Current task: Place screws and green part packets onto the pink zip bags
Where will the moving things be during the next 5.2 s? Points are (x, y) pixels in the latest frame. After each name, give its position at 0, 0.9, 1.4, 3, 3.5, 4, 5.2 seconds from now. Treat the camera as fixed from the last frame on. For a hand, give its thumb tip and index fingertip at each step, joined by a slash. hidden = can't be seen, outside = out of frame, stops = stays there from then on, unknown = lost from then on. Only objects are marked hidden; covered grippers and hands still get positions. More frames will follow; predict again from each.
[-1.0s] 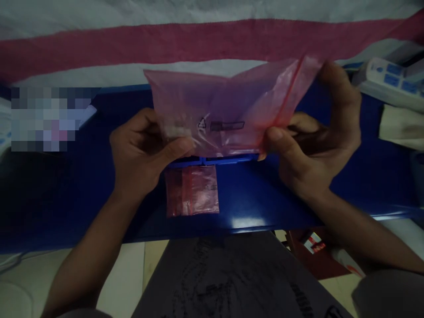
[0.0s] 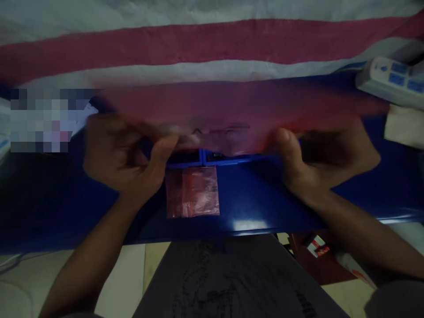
pink zip bag with parts: (229, 117) (171, 114) (176, 124) hidden hidden hidden hidden
pink zip bag with parts: (201, 191) (201, 191) (200, 192) (235, 151) (236, 123) (237, 90) (173, 129)
pink zip bag with parts: (178, 193) (178, 193) (178, 193) (178, 193) (178, 193) (178, 193) (195, 198)
right hand: (274, 137)/(276, 139) (197, 212)/(189, 198) (207, 195)/(189, 198) (271, 141)/(271, 136) unknown

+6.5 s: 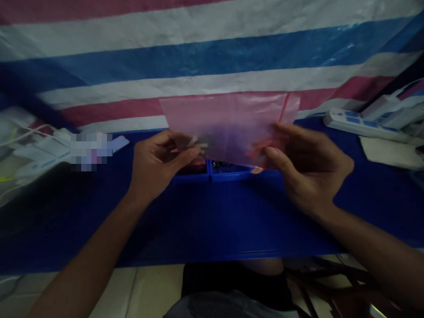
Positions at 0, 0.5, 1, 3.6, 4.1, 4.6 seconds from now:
pink zip bag with parts: (229, 126) (230, 154) (234, 136) hidden hidden hidden
left hand: (206, 149)/(195, 142) (193, 151)/(198, 145) unknown
right hand: (262, 149)/(282, 120) (263, 165)/(264, 155) (269, 148)/(263, 148) (258, 149)/(241, 153) (243, 173)/(235, 168) (237, 173)/(235, 167)

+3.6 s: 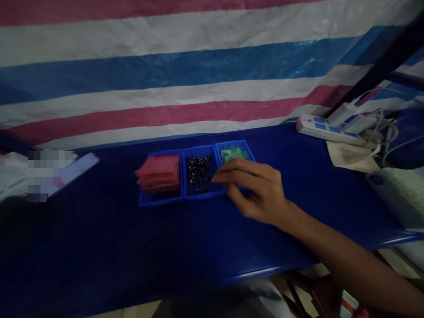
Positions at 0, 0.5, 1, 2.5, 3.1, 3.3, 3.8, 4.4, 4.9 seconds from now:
stack of pink zip bags: (160, 172) (160, 172) (160, 172) (154, 182) (213, 200) (209, 248) (189, 253) (194, 239) (194, 236)
right hand: (228, 180)/(210, 187) (221, 196)/(213, 190) (214, 199)/(213, 189) (167, 178)/(140, 168) (215, 219)/(204, 205) (227, 252)/(212, 265) (197, 283)/(182, 266) (202, 267)/(181, 229) (199, 261)/(182, 236)

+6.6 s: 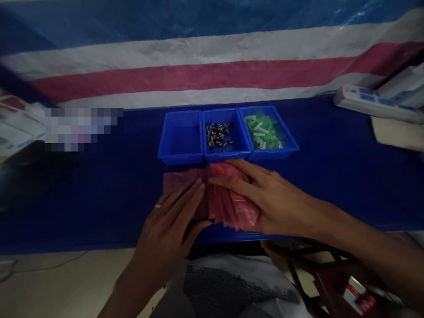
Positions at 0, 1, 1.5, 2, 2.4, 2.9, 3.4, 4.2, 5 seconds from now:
stack of pink zip bags: (215, 194) (210, 194) (210, 196) (230, 191) (213, 198) (223, 189) (240, 193) (240, 187) (213, 198)
left hand: (207, 217)/(205, 187) (182, 201)/(181, 186) (181, 209)/(183, 184) (198, 217)/(202, 200) (192, 217)/(201, 200) (201, 215)/(208, 199) (210, 211)/(213, 184) (227, 210)/(224, 193) (189, 198)/(181, 179)
right hand: (230, 217)/(209, 180) (224, 219)/(202, 184) (215, 222)/(195, 182) (234, 211)/(227, 173) (226, 223)/(209, 190) (240, 214)/(230, 179) (237, 220)/(246, 182) (255, 209)/(259, 177) (223, 220)/(210, 190)

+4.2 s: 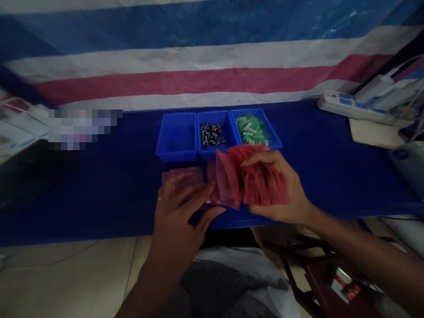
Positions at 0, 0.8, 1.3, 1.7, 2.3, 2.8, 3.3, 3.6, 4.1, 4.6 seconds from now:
stack of pink zip bags: (229, 180) (205, 191) (208, 189) (206, 187) (203, 182) (209, 181) (210, 182) (215, 180) (219, 179) (224, 180)
left hand: (217, 200)/(215, 186) (183, 190)/(177, 175) (182, 201)/(179, 184) (189, 206)/(191, 189) (196, 206)/(191, 183) (200, 206)/(198, 186) (201, 199)/(214, 186) (225, 198)/(218, 178) (229, 202)/(224, 186) (246, 198)/(240, 187)
right hand: (241, 198)/(243, 170) (214, 212)/(203, 184) (219, 201)/(203, 177) (218, 208)/(203, 179) (222, 196)/(207, 177) (224, 194)/(214, 174) (218, 203)/(221, 177) (229, 193)/(228, 174) (250, 182)/(244, 168) (257, 199)/(247, 163)

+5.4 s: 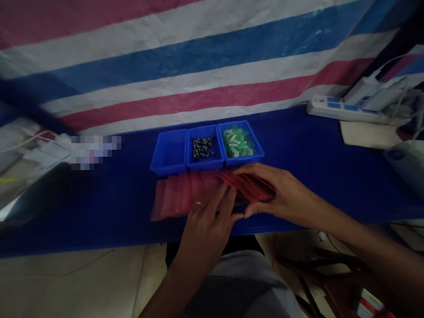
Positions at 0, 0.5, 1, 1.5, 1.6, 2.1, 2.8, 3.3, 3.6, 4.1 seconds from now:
left hand: (239, 215)/(237, 192) (224, 200)/(227, 190) (225, 207)/(230, 193) (240, 205)/(238, 187) (247, 208)/(241, 185) (245, 205)/(246, 197) (247, 203)/(251, 188) (188, 211)/(194, 193) (196, 212)/(197, 194) (180, 198)/(183, 180)
right hand: (239, 213)/(233, 177) (244, 188)/(236, 174) (258, 172)/(244, 166) (261, 194)/(245, 179) (261, 202)/(247, 184) (273, 202)/(258, 170) (256, 214)/(248, 174) (247, 209)/(230, 188) (224, 210)/(205, 195) (202, 181)/(191, 161)

